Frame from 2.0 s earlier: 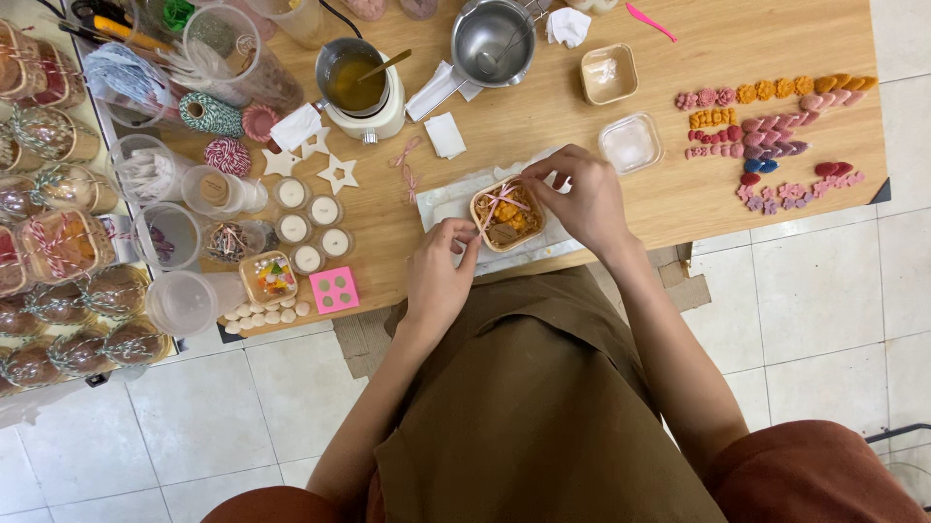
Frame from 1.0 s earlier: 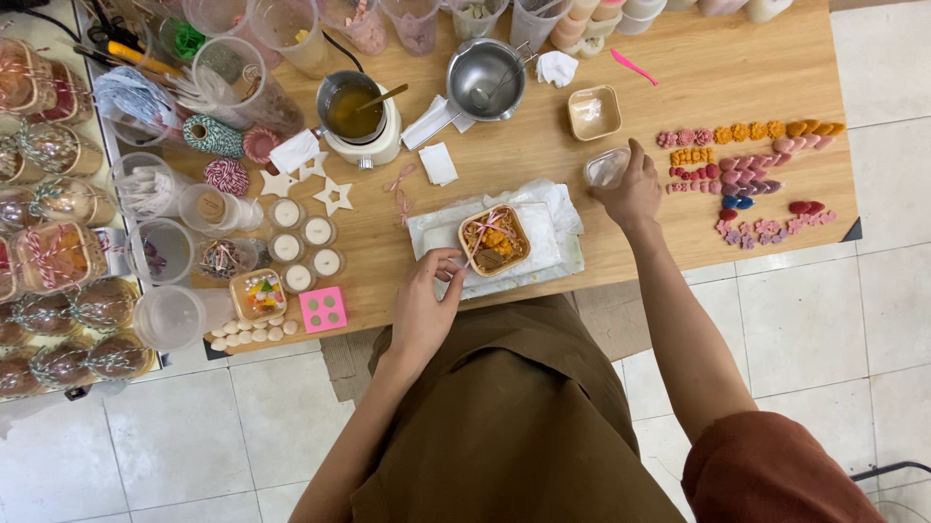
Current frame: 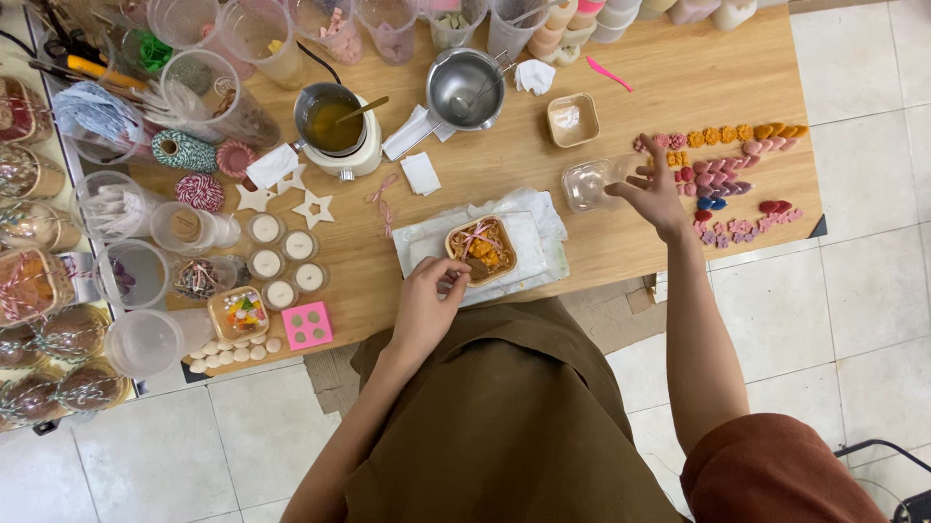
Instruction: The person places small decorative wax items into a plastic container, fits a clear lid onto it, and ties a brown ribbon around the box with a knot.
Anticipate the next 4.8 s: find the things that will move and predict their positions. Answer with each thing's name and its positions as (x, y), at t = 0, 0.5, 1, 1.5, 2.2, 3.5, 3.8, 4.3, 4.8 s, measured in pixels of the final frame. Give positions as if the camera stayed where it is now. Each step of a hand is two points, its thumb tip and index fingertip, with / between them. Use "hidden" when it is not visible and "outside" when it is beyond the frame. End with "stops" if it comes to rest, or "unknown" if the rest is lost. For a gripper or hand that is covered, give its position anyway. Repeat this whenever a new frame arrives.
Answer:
clear plastic lid: (596, 183) (526, 231) (481, 245) (478, 243) (480, 244) stops
left hand: (465, 277)/(464, 268) (448, 256)/(445, 242) (440, 256)/(442, 247) (449, 266)/(449, 250) (460, 214)/(459, 201) (468, 232)/(466, 216) (471, 239)/(465, 217) (343, 232)/(345, 226) (130, 62)/(150, 61)
right hand: (609, 189)/(642, 139) (528, 259)/(555, 229) (476, 285)/(493, 212) (473, 283)/(488, 213) (473, 283)/(486, 213) (516, 233)/(508, 224) (510, 231)/(502, 222) (528, 184)/(525, 188) (464, 169)/(465, 171)

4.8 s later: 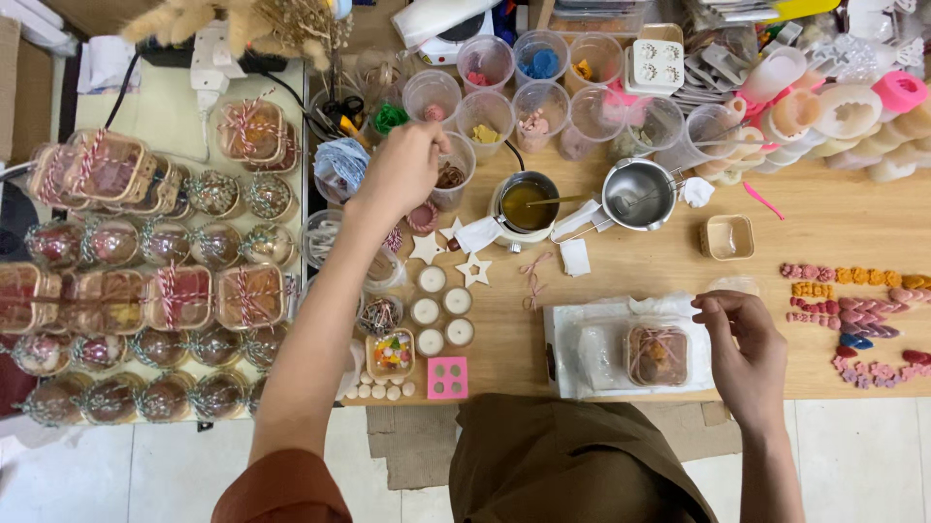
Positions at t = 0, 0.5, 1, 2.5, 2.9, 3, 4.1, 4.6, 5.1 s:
brown ribbon: hidden hidden (455, 140) (577, 314) (636, 351) (661, 360) (785, 421) (733, 420) (704, 387)
left hand: (430, 153)/(442, 153) (461, 163)/(464, 163) (452, 117)/(458, 105) (451, 171)/(470, 175) (416, 208)/(435, 200) (414, 217)/(433, 211) (584, 330)/(580, 324) (611, 334)/(668, 322) (658, 359)/(663, 349)
right hand: (710, 307)/(704, 306) (711, 313)/(705, 309) (576, 224)/(584, 178) (689, 410)/(677, 443) (876, 465)/(842, 492) (925, 470)/(887, 495) outside (775, 442)/(766, 398) (714, 403)/(703, 395)

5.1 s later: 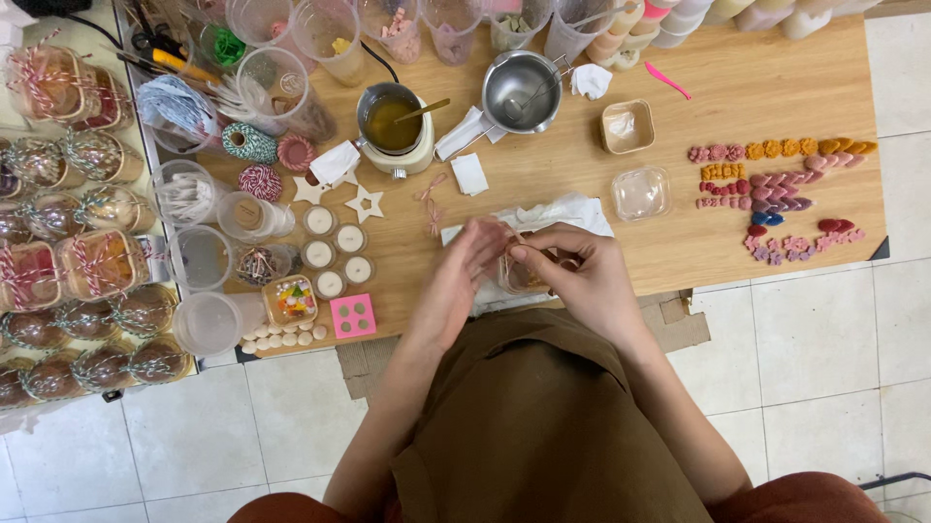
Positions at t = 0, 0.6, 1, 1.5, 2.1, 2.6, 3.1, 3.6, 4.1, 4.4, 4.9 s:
brown ribbon: (521, 244) (509, 235) (525, 235) (529, 267) (530, 258) (532, 231) (549, 276) (537, 302) (533, 259) stops
left hand: (467, 222)/(493, 217) (484, 230)/(489, 216) (491, 233)/(510, 228) (482, 214)/(489, 206) (479, 203)/(482, 186) (350, 194)/(351, 188) (381, 295)/(369, 288) (518, 302)/(516, 300) (502, 252)/(482, 239) (532, 251)/(514, 209) (532, 265)/(526, 230)
right hand: (522, 255)/(517, 252) (536, 237)/(528, 219) (549, 267)/(524, 268) (561, 312)/(548, 321) (575, 313)/(564, 319) (742, 234)/(721, 240) (705, 251)/(697, 247) (556, 307)/(541, 292) (566, 255)/(567, 236) (565, 255)/(566, 234) (557, 301)/(548, 224)

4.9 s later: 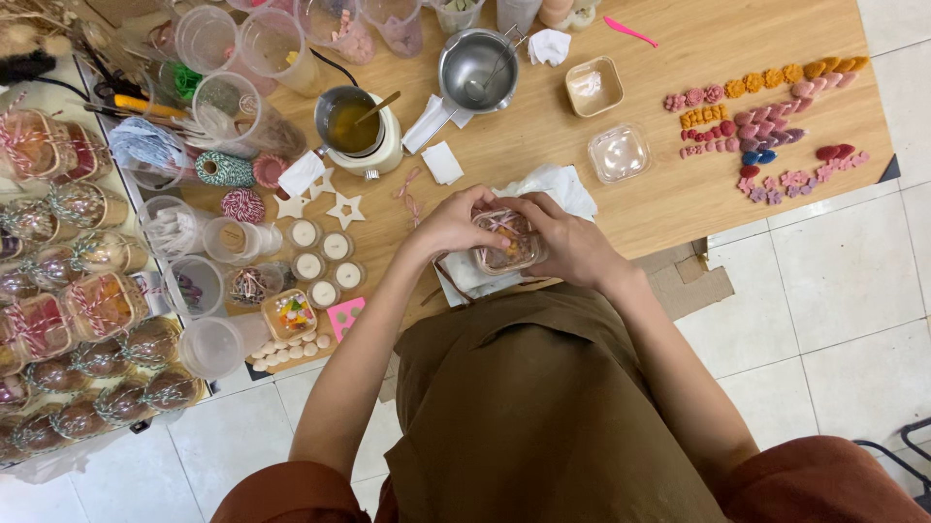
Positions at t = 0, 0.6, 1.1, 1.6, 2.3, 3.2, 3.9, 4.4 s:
tan square box with wax decorations: (505, 241) (489, 254) (499, 244) (452, 181) (432, 167) (445, 211) (444, 249) (468, 256)
clear plastic lid: (505, 240) (489, 253) (499, 242) (452, 178) (432, 164) (445, 210) (444, 247) (468, 255)
brown ribbon: (506, 240) (523, 233) (486, 260) (450, 201) (431, 186) (444, 191) (437, 230) (464, 241)
small pink bow: (481, 231) (470, 236) (470, 223) (423, 170) (401, 162) (414, 199) (413, 247) (441, 256)
left hand: (504, 245)/(495, 211) (488, 256)/(493, 244) (488, 248)/(486, 204) (440, 181)/(434, 169) (421, 171)/(411, 156) (427, 211)/(426, 186) (429, 252)/(418, 235) (460, 262)/(452, 241)
right hand: (528, 276)/(506, 200) (541, 245)/(520, 177) (490, 228)/(483, 205) (482, 225)/(474, 225) (462, 254)/(470, 263) (476, 232)/(465, 234) (460, 256)/(469, 246) (480, 268)/(484, 244)

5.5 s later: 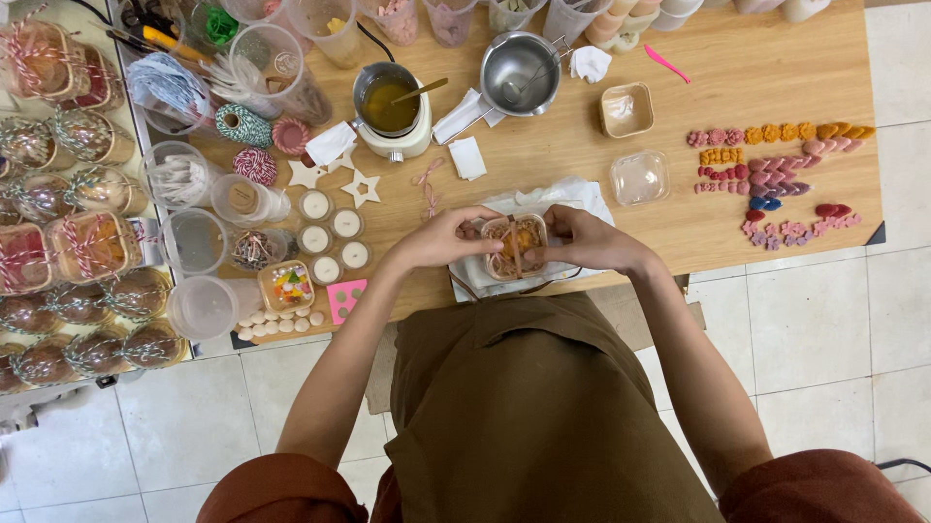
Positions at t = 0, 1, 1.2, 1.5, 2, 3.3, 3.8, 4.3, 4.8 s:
brown ribbon: (515, 244) (515, 248) (515, 244) (517, 245) (517, 241) (541, 224) (545, 257) (522, 241) (525, 241)
left hand: (500, 250)/(503, 219) (503, 251)/(513, 211) (496, 236)/(485, 201) (463, 245)/(459, 241) (481, 235)/(465, 249) (539, 224)/(550, 215) (530, 230)/(532, 224) (517, 245)/(519, 240) (522, 252)/(522, 241)
right hand: (529, 257)/(538, 238) (557, 219)/(556, 210) (553, 241)/(557, 201) (534, 281)/(523, 211) (539, 243)/(547, 182) (578, 218)/(570, 205) (545, 280)/(557, 244) (555, 217)/(540, 200) (536, 249)/(524, 246)

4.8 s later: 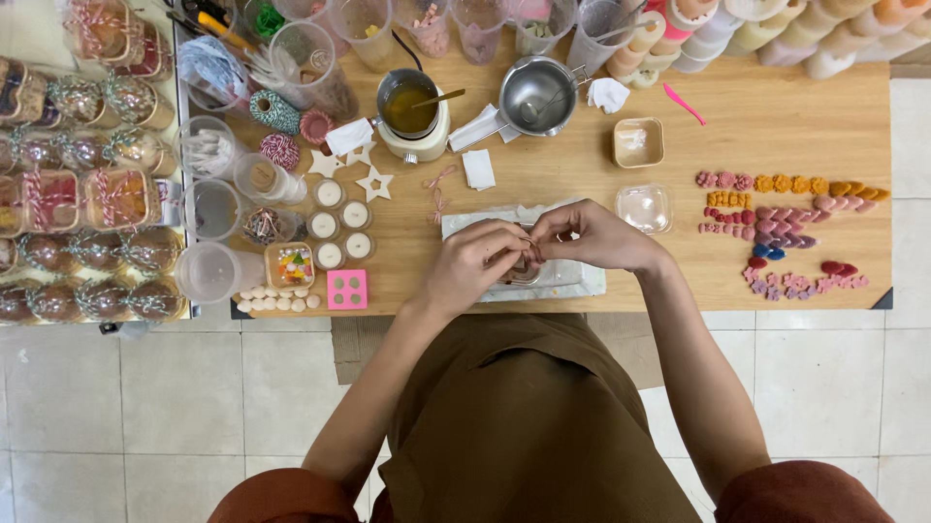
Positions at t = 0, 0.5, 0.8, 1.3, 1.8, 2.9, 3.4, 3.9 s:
brown ribbon: (527, 244) (507, 255) (509, 261) (504, 253) (514, 249) (523, 246) stops
left hand: (522, 253)/(523, 242) (473, 290)/(473, 287) (490, 305)/(487, 296) (476, 288)/(478, 281) (473, 262)/(476, 261) (482, 268)/(474, 260) (506, 259)/(489, 236) (501, 268)/(497, 266)
right hand: (537, 254)/(526, 250) (554, 215)/(560, 221) (535, 218)/(534, 213) (532, 250)/(526, 236) (539, 247)/(537, 230) (544, 233)/(552, 228) (554, 242)/(560, 232) (548, 244)/(555, 233)

